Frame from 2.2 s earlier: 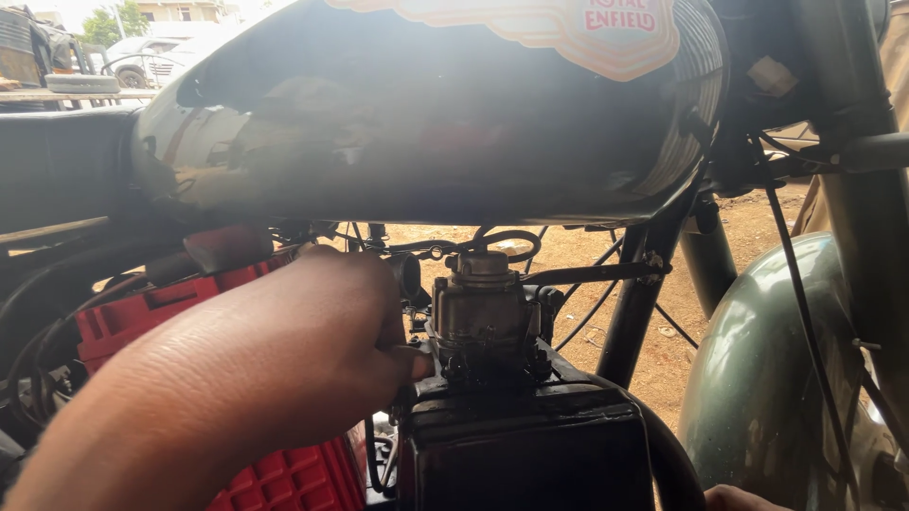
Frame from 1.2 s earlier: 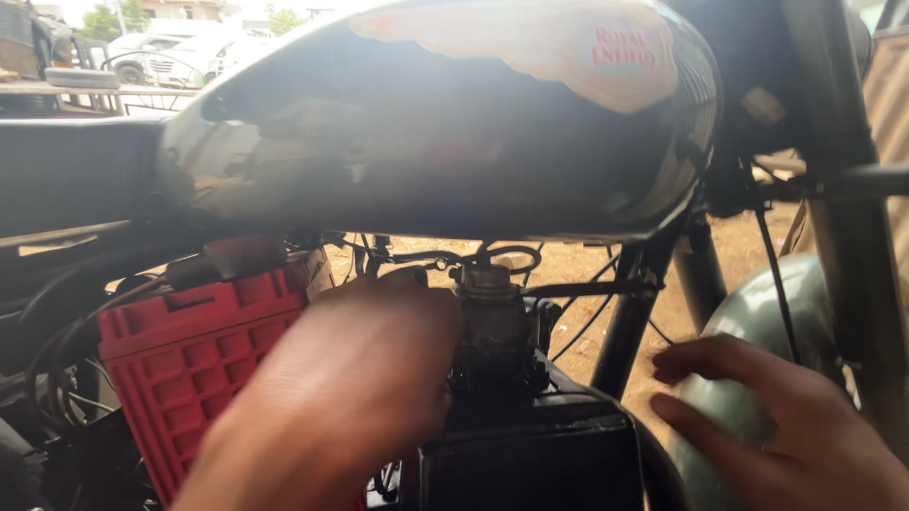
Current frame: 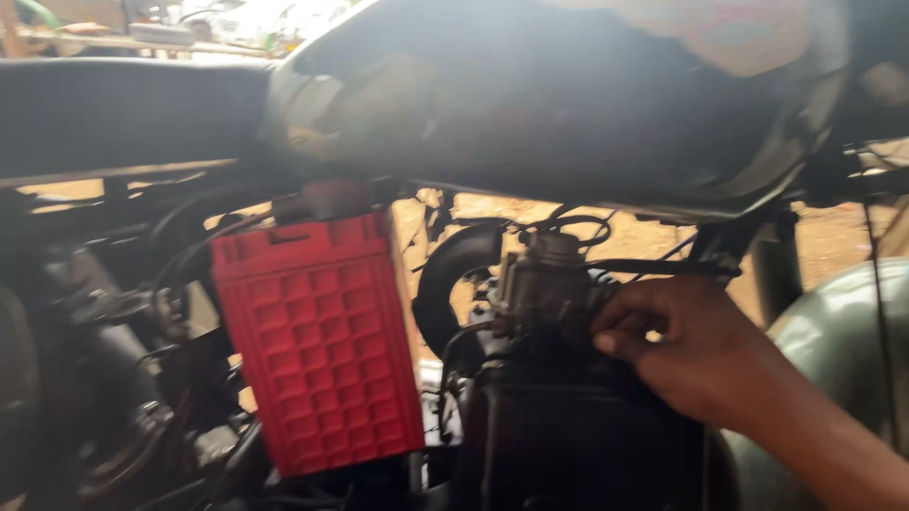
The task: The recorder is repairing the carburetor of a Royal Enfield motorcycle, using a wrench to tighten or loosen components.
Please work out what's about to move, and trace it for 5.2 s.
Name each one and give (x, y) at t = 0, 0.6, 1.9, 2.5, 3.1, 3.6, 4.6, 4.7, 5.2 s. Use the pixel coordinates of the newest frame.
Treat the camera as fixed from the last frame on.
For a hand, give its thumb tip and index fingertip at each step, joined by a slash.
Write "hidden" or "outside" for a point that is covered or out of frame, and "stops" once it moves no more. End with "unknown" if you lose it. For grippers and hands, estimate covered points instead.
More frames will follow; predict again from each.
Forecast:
right hand: (598, 347)/(601, 343) (599, 337)/(603, 336) (592, 345)/(601, 334) (589, 345)/(599, 340) (599, 325)/(598, 267) (600, 334)/(592, 280) (620, 311)/(612, 285) (613, 310)/(605, 308) (623, 289)/(626, 320)

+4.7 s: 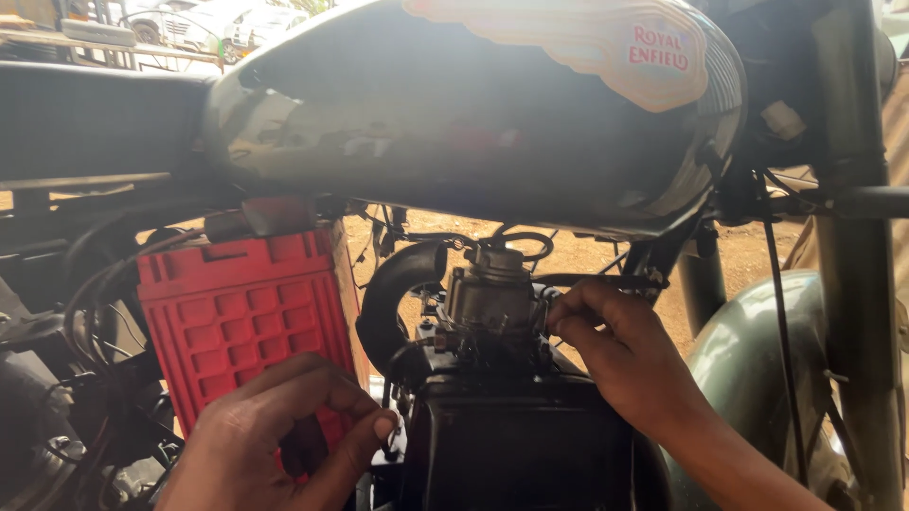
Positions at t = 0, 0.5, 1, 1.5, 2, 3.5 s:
left hand: (381, 426)/(364, 428) (368, 411)/(360, 427) (361, 417)/(351, 423) (305, 409)/(316, 419) (335, 396)/(329, 385) (314, 386)/(334, 362)
right hand: (563, 319)/(556, 318) (572, 300)/(574, 329) (567, 299)/(577, 333) (572, 294)/(575, 322) (570, 288)/(583, 327) (531, 291)/(543, 310)

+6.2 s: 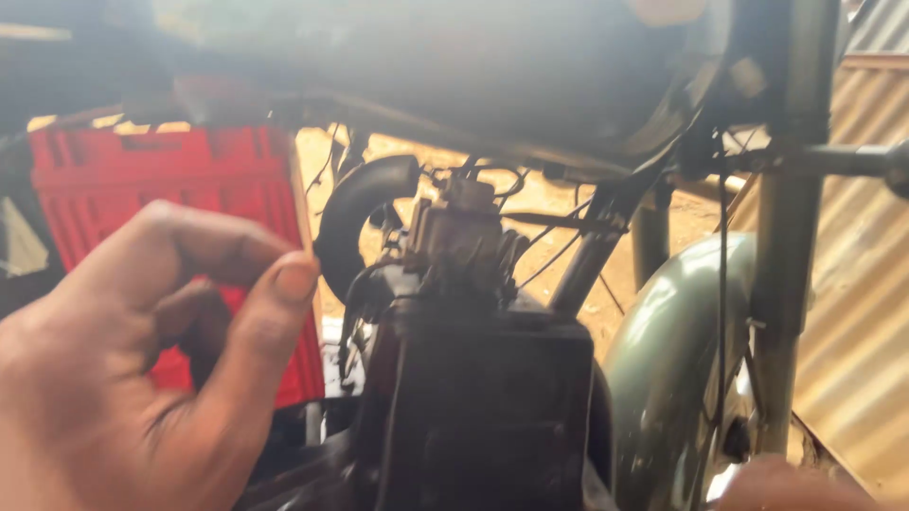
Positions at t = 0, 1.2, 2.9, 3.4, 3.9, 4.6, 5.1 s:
silver metal wrench: hidden (605, 278) hidden hidden (527, 409) (578, 275) (573, 269)
left hand: (290, 260)/(274, 265) (316, 288)/(293, 277) (384, 383)/(369, 335) (381, 382)/(389, 326) (307, 311)/(304, 315) (289, 299)/(272, 273) (324, 301)/(298, 274)

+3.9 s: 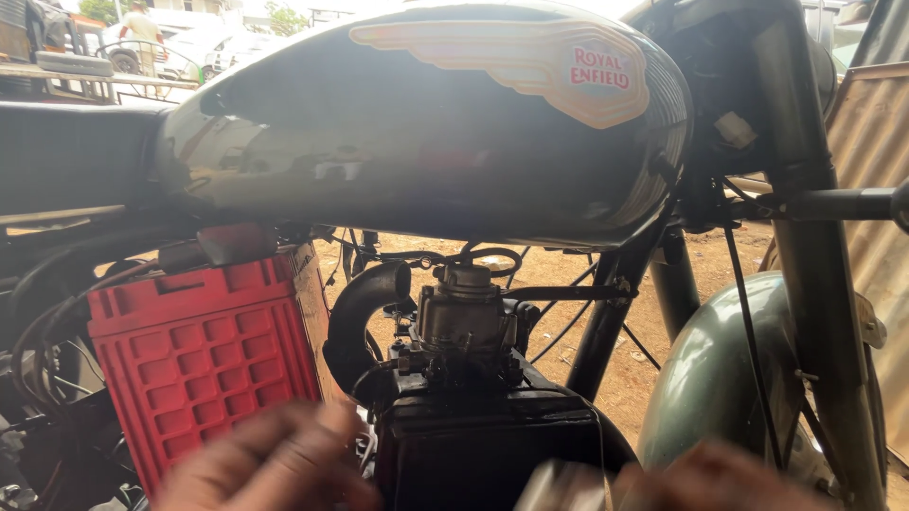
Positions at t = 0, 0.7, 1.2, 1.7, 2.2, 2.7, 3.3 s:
silver metal wrench: (564, 488) (582, 349) (575, 345) (565, 349) (535, 342) (502, 351) (502, 355)
left hand: (331, 425)/(331, 427) (313, 419)/(296, 398) (342, 420)/(318, 397) (383, 458)/(360, 358) (428, 477)/(351, 357) (452, 504)/(353, 353) (465, 507)/(366, 353)
right hand: (731, 482)/(717, 451) (629, 359)/(585, 332) (587, 355)/(567, 341) (579, 347)/(585, 361) (565, 351)/(570, 356) (519, 354)/(527, 362) (534, 378)/(535, 353)

